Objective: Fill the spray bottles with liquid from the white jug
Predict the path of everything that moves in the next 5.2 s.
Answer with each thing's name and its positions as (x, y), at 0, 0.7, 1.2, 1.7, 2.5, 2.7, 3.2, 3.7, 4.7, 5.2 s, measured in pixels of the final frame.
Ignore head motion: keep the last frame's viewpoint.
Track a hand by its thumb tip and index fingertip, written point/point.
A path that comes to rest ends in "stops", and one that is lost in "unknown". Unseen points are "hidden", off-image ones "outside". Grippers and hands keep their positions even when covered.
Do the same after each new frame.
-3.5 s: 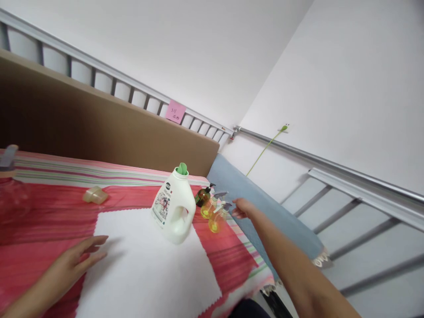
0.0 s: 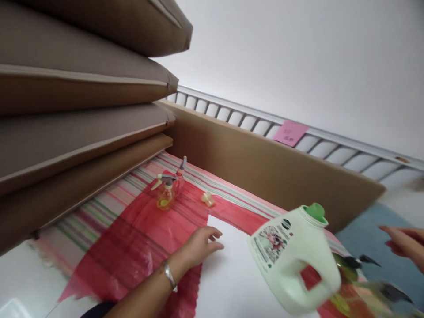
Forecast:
yellow translucent spray bottle body: (165, 199) (159, 198) (210, 210) (244, 294) (235, 287) (234, 305) (234, 302) (234, 301) (236, 298) (235, 302)
grey and pale green trigger spray head: (165, 180) (162, 179) (238, 202) (256, 274) (245, 273) (246, 270) (246, 269) (245, 270) (246, 271) (249, 271)

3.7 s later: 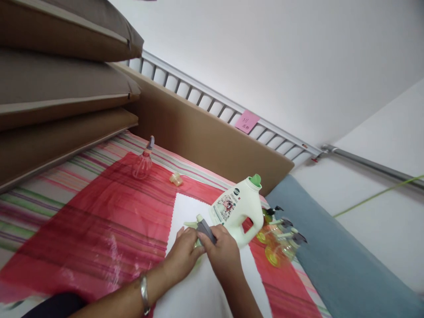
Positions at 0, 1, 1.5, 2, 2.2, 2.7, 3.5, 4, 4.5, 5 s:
yellow translucent spray bottle body: (195, 254) (196, 252) (196, 255) (195, 247) (196, 255) (196, 247) (197, 250) (202, 261) (199, 258) (198, 251)
grey and pale green trigger spray head: (204, 230) (205, 230) (207, 230) (205, 230) (207, 231) (205, 230) (235, 223) (223, 226) (207, 234) (207, 234)
left hand: (204, 245)/(204, 243) (208, 249)/(206, 242) (208, 250)/(210, 245) (206, 247)/(202, 245) (209, 249)/(209, 243) (208, 249)/(203, 242) (206, 260)/(205, 244) (200, 288)/(208, 248) (196, 280)/(207, 244) (196, 275)/(203, 237)
right hand: (202, 231)/(206, 241) (204, 232)/(208, 241) (205, 231)/(209, 242) (203, 232)/(208, 243) (205, 233)/(209, 243) (204, 233)/(208, 242) (232, 223)/(235, 233) (223, 223)/(225, 221) (220, 240)/(222, 242) (246, 219)/(248, 219)

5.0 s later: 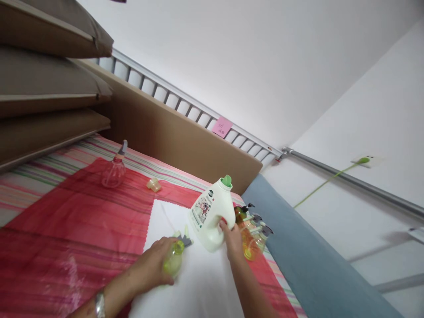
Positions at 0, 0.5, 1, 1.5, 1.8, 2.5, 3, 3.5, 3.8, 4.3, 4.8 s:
white jug with green spout: (213, 214) (230, 231) (252, 301) (235, 297) stops
left hand: (170, 284)/(179, 243) (173, 287)/(179, 241) (173, 287)/(179, 243) (173, 290)/(180, 245) stops
right hand: (220, 219)/(223, 219) (247, 222)/(249, 226) (267, 281)/(268, 277) (254, 288)/(256, 277) (256, 286)/(258, 274) (259, 285)/(264, 275) (258, 282)/(262, 267) (258, 281)/(260, 265) (258, 279)/(257, 260) stops

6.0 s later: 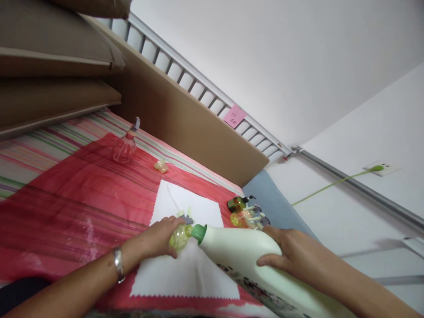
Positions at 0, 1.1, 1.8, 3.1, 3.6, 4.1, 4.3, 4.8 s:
yellow translucent spray bottle body: (179, 237) (179, 237) (179, 237) (176, 222) (174, 214) (174, 215) (174, 217) (176, 224)
grey and pale green trigger spray head: (187, 218) (187, 218) (187, 218) (187, 218) (187, 218) (185, 218) (185, 216) (254, 224)
white jug with green spout: (250, 264) (250, 264) (250, 264) (228, 191) (221, 192) stops
left hand: (175, 261)/(187, 224) (175, 259)/(187, 224) (175, 260)/(187, 224) (176, 239)/(180, 209) (173, 227)/(177, 201) (174, 231)/(178, 200) (174, 232)/(179, 201) (174, 240)/(179, 210)
right hand: (258, 256)/(258, 240) (258, 256)/(256, 235) (257, 255)/(258, 240) (234, 197)/(234, 199) (232, 214)/(238, 211) (184, 225)/(182, 210) (184, 221)/(182, 208) (253, 220)/(249, 214)

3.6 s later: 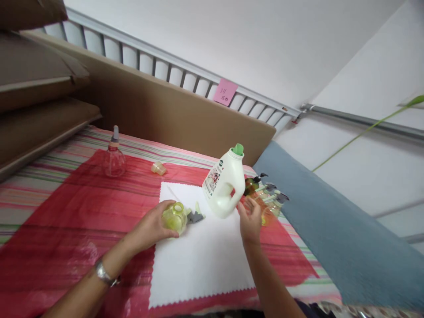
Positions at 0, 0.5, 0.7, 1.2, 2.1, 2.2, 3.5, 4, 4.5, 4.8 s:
yellow translucent spray bottle body: (175, 218) (175, 220) (175, 222) (180, 227) stops
grey and pale green trigger spray head: (195, 216) (192, 216) (192, 215) (263, 212) (195, 209) (194, 208) (194, 211) (193, 211) (191, 211) (191, 208)
left hand: (176, 233)/(175, 203) (177, 236)/(176, 203) (178, 239)/(177, 204) (181, 246)/(181, 212) stops
right hand: (240, 202)/(247, 197) (193, 225)/(187, 210) (191, 221)/(187, 208) (258, 210)/(255, 202) (188, 212)/(191, 215) (188, 211)/(191, 215) (189, 212)/(191, 217) (188, 214)/(190, 218) (186, 215)/(188, 217) (185, 212)/(188, 216)

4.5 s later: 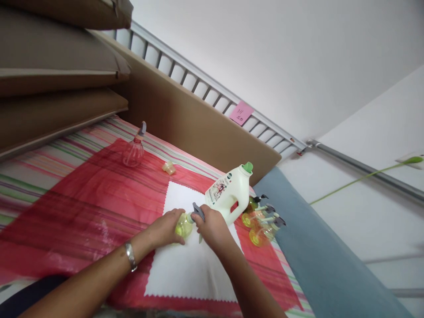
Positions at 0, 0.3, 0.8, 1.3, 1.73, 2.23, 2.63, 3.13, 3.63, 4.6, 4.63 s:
right hand: (195, 214)/(196, 217) (195, 211)/(197, 216) (193, 208)/(195, 212) (192, 207)/(195, 211) (197, 211)/(191, 210) (197, 213)/(193, 214) stops

